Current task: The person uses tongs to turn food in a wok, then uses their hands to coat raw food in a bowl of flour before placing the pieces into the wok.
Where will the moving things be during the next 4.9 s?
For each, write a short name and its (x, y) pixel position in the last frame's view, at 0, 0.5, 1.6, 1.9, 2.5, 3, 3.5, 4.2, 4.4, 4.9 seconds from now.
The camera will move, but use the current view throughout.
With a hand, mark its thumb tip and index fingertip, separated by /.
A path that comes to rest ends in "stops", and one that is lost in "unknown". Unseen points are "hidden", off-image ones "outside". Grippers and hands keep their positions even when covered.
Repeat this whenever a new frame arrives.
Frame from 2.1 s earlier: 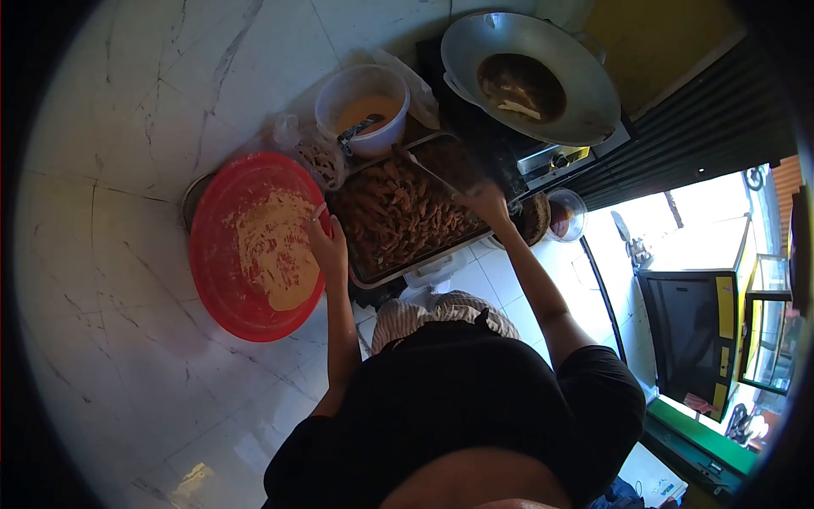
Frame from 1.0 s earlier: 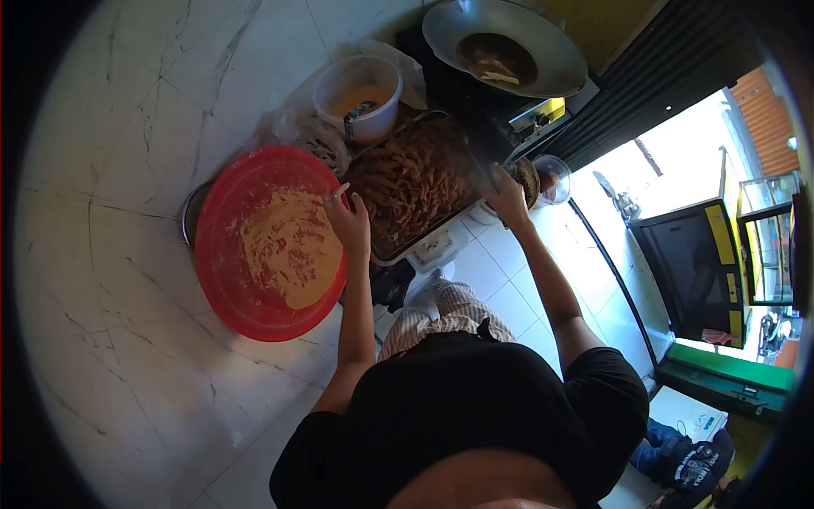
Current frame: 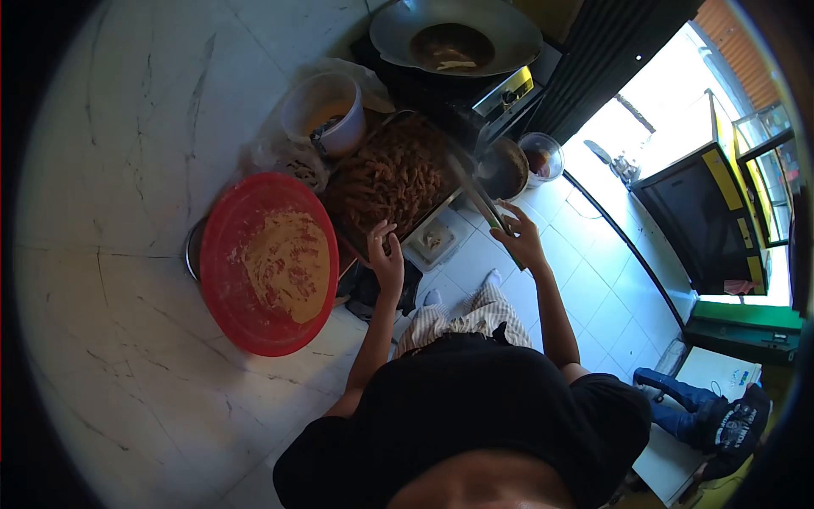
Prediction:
metal tongs with green handle: (485, 209) (624, 211) (504, 30) (500, 36) (486, 30) (505, 16) (496, 15) (493, 33) stops
battered chicken foot: (457, 65) (457, 65) (457, 65) (454, 60) hidden hidden hidden hidden hidden (483, 56)
left hand: (392, 234)/(392, 224) (443, 291)/(436, 292) (492, 192)/(483, 192) (484, 125)/(466, 127) (492, 116)/(464, 119) (492, 119)/(468, 123) (486, 123)/(466, 127) stops
right hand: (495, 233)/(505, 203) (625, 238)/(638, 221) (535, 36)/(512, 21) (523, 36)/(506, 28) (507, 33)/(500, 26) (522, 17)/(512, 7) (513, 15)/(504, 7) (513, 33)/(498, 25) (520, 32)/(502, 26) (514, 30)/(497, 20)

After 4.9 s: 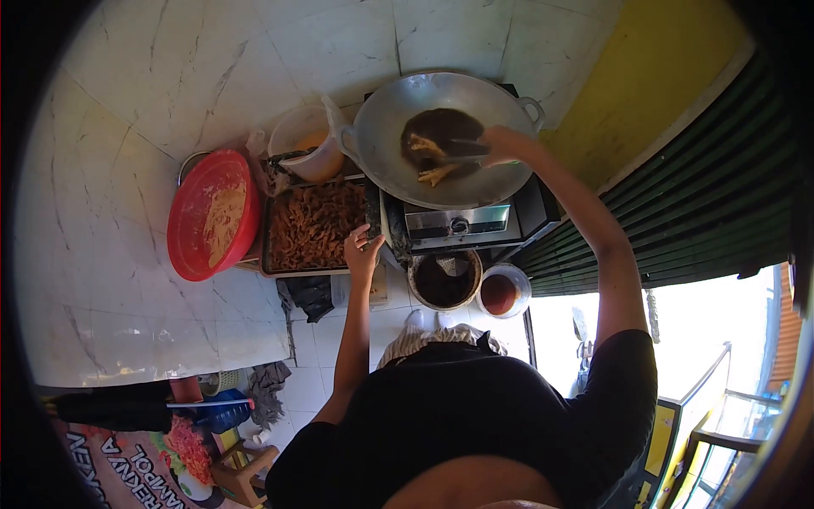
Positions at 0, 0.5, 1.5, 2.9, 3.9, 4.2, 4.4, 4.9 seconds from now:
metal tongs with green handle: (471, 151) (487, 142) (475, 153) (464, 155) (462, 160) (477, 147) stops
right hand: (487, 164)/(484, 143) (496, 150)/(502, 148) (496, 164)/(492, 152) (487, 167)/(487, 157) (483, 169)/(485, 158) (494, 162)/(492, 145) (490, 149)/(498, 136) (491, 156)/(496, 145)

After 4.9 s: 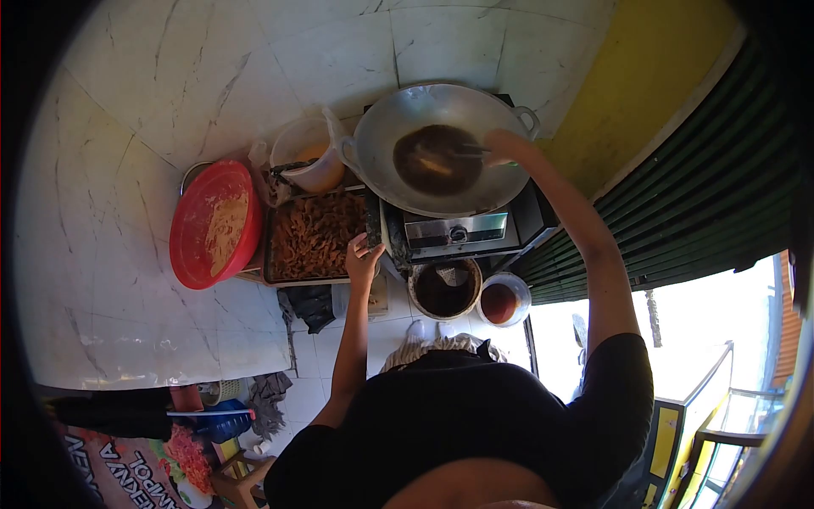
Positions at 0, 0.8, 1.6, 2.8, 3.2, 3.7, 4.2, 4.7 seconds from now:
metal tongs with green handle: (476, 153) (467, 154) (490, 157) (506, 162) (510, 159) (520, 159) (510, 157) (480, 175)
battered chicken foot: hidden hidden (447, 151) (448, 145) (452, 139) (467, 142) (465, 150) (461, 148)
right hand: (488, 164)/(492, 154) (484, 165)/(485, 153) (507, 169)/(511, 153) (514, 168)/(521, 167) (515, 154)/(512, 162) (523, 148)/(522, 156) (515, 167)/(526, 159) (491, 198)/(492, 186)

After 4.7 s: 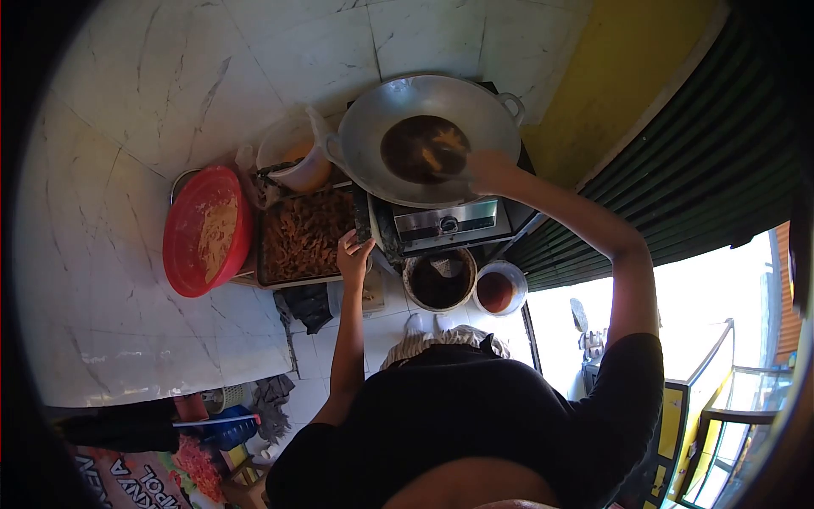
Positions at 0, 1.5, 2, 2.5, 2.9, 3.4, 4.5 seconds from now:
metal tongs with green handle: (466, 163) (476, 160) (452, 168) (448, 162) (448, 159) (459, 148) (467, 152)
battered chicken foot: (431, 159) (432, 146) (424, 146) (417, 146) (411, 146) (411, 148) hidden
right hand: (478, 185)/(479, 174) (487, 169)/(502, 165) (465, 181)/(468, 174) (463, 177)/(463, 170) (465, 176)/(468, 169) (475, 161)/(479, 154) (482, 171)/(487, 160)

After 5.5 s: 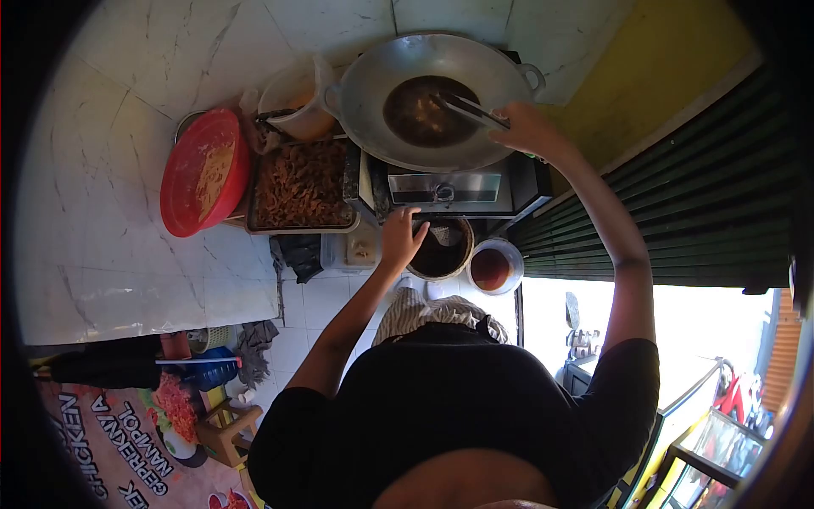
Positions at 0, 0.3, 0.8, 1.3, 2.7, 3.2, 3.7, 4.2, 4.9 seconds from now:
metal tongs with green handle: (481, 117) (484, 119) (489, 111) (477, 111) (324, 166) (316, 168) stops
left hand: (425, 222)/(415, 211) (450, 200)/(439, 195) (440, 202)/(436, 199) (375, 283)/(372, 282) (209, 211)/(205, 208) (211, 209)/(209, 207) (207, 198)/(214, 187) (222, 125)/(224, 111) (226, 126)/(231, 116)
right hand: (496, 134)/(501, 123) (502, 136)/(508, 129) (507, 132)/(511, 123) (487, 124)/(492, 100) (316, 184)/(339, 168) (238, 152)/(242, 148) (228, 130)/(239, 122) (255, 119)/(262, 115) (271, 123)/(276, 120)

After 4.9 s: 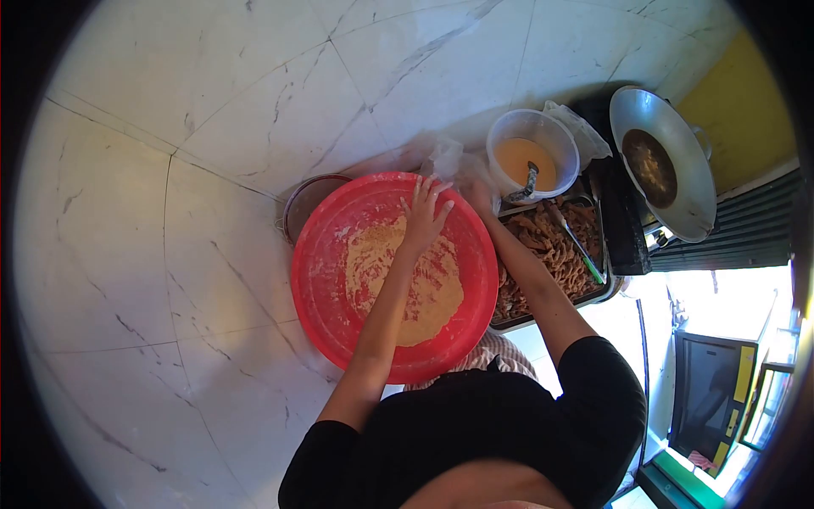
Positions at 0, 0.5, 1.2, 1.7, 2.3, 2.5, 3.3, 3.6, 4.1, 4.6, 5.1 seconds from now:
raw chicken foot: hidden hidden (483, 179) (490, 185) (384, 261) (380, 270) hidden hidden hidden hidden hidden
left hand: (453, 203)/(448, 186) (453, 204)/(447, 186) (470, 181)/(467, 175) (477, 181)/(472, 176) (389, 273)/(387, 263) (385, 285)/(386, 274) (390, 309)/(385, 305) (390, 303)/(384, 295) (482, 217)/(463, 189) (474, 223)/(453, 199) (403, 284)/(391, 265)
right hand: (458, 186)/(460, 182) (474, 197)/(468, 185) (502, 186)/(497, 167) (500, 191)/(501, 166) (412, 279)/(401, 248) (403, 286)/(392, 258) (445, 276)/(439, 262) (483, 252)/(476, 241) (477, 212)/(473, 199) (463, 212)/(465, 205) (463, 239)/(460, 219)

